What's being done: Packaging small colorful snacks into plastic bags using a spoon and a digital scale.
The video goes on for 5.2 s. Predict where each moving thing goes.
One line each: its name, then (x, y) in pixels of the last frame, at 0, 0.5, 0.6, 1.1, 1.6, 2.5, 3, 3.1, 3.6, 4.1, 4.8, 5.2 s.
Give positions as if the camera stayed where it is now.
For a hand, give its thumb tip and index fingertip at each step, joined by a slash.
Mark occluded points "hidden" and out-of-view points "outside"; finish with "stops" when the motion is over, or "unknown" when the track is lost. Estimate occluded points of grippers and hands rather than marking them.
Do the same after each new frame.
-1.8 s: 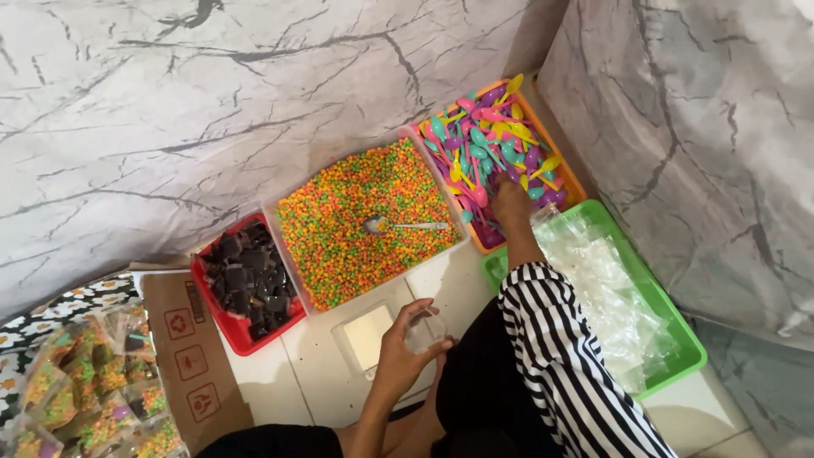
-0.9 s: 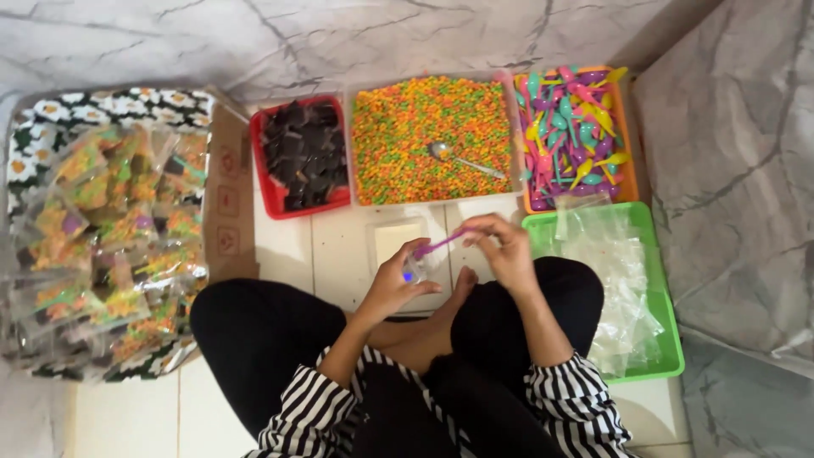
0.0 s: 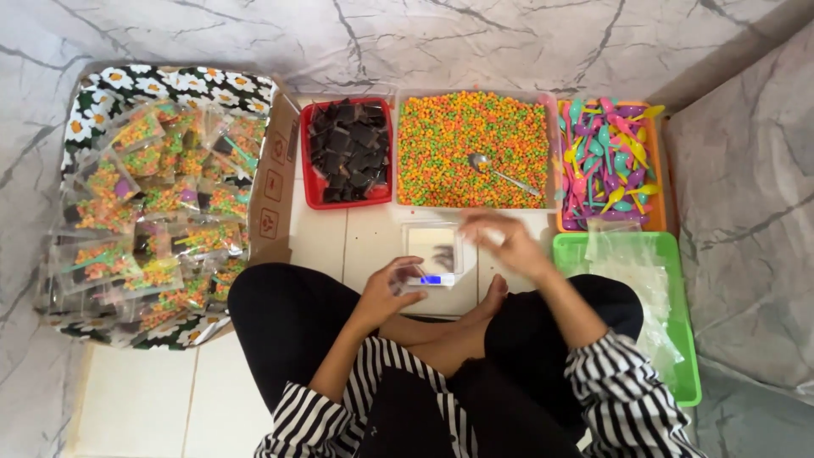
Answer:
small clear plastic bag: (407, 279) (401, 252) (399, 245) (419, 201) (440, 177) (438, 172) (453, 160) (453, 157) (436, 157) (455, 162) (434, 163) (453, 162)
purple plastic spoon: (429, 246) (398, 248) (397, 243) hidden hidden hidden hidden hidden hidden hidden hidden hidden
metal spoon: (500, 174) (492, 176) (492, 175) (496, 153) (515, 142) (496, 168) (497, 131) (510, 126) (493, 173) (505, 130) (495, 175) (507, 128)
left hand: (427, 299)/(422, 261) (425, 263)/(409, 229) (426, 251)/(408, 219) (451, 210)/(428, 178) (467, 187)/(438, 145) (468, 180)/(438, 141) (474, 165)/(449, 127) (479, 162)/(452, 125) (469, 167)/(442, 126) (476, 171)/(452, 133) (465, 174)/(438, 130) (473, 172)/(453, 130)
right hand: (468, 239)/(458, 234) (530, 188)/(525, 186) (529, 187)/(526, 193) (517, 145)/(506, 145) (545, 130)/(539, 124) (509, 156)/(505, 154) (525, 123)/(523, 110) (545, 121)/(540, 110) (505, 162)/(501, 160) (532, 118)/(530, 109) (515, 160)/(512, 160) (542, 111)/(539, 106)

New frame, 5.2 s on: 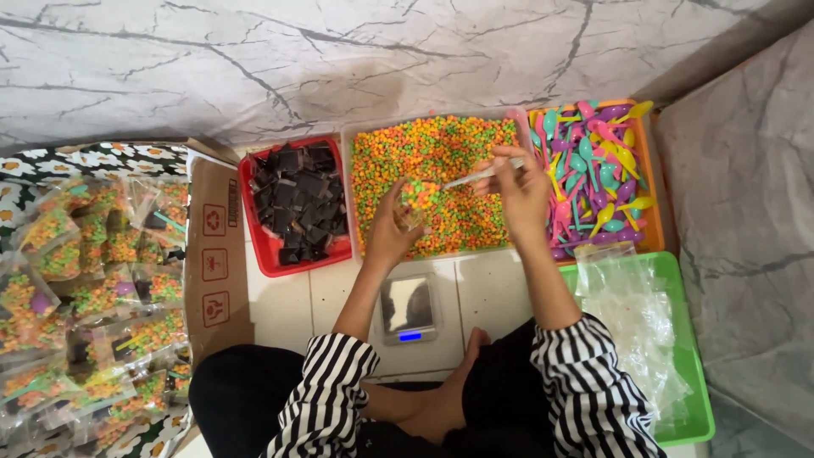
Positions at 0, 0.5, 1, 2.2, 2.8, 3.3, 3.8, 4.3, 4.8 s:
small clear plastic bag: (411, 209) (400, 229) (384, 243) (399, 220) (395, 298) (441, 292) (425, 311) stops
metal spoon: (460, 182) (492, 207) (482, 229) (474, 204) stops
left hand: (433, 225)/(405, 176) (416, 222)/(398, 197) (391, 244)/(377, 207) (413, 222)/(391, 187) (398, 306)/(387, 247) (323, 334)/(311, 313) (332, 353)/(326, 333) (339, 358)/(328, 337) (335, 356)/(330, 340)
right hand: (501, 157)/(497, 150) (525, 203)/(519, 195) (511, 213)/(508, 209) (512, 215)/(538, 188) (420, 299)/(415, 292) (475, 291)/(479, 290) (470, 301)/(475, 283) (485, 300)/(491, 283) (484, 295)/(491, 280)

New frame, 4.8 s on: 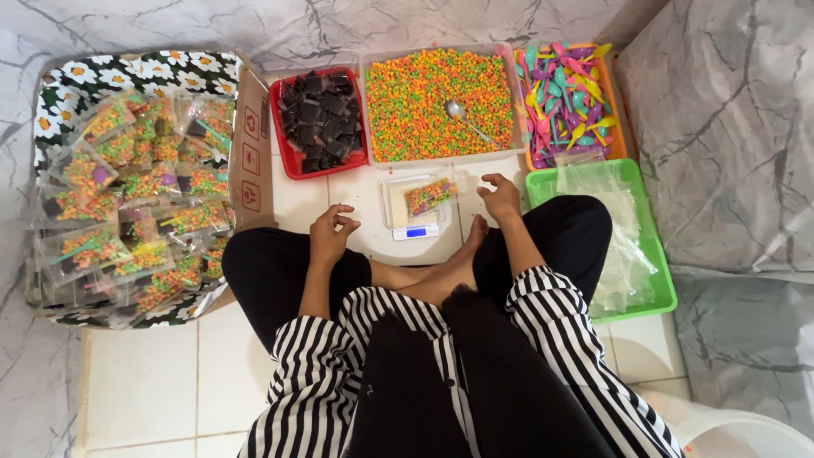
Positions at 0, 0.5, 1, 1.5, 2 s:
small clear plastic bag: (431, 195) (432, 194) (410, 159) (387, 123) (386, 118)
left hand: (358, 225)/(353, 212) (361, 222)/(360, 214) (354, 203)/(352, 194) (321, 152)/(318, 147) (346, 106)/(340, 92)
right hand: (480, 189)/(484, 179) (459, 195)/(470, 190) (433, 167)/(435, 166) (419, 145)/(419, 142) (414, 148)/(416, 144)

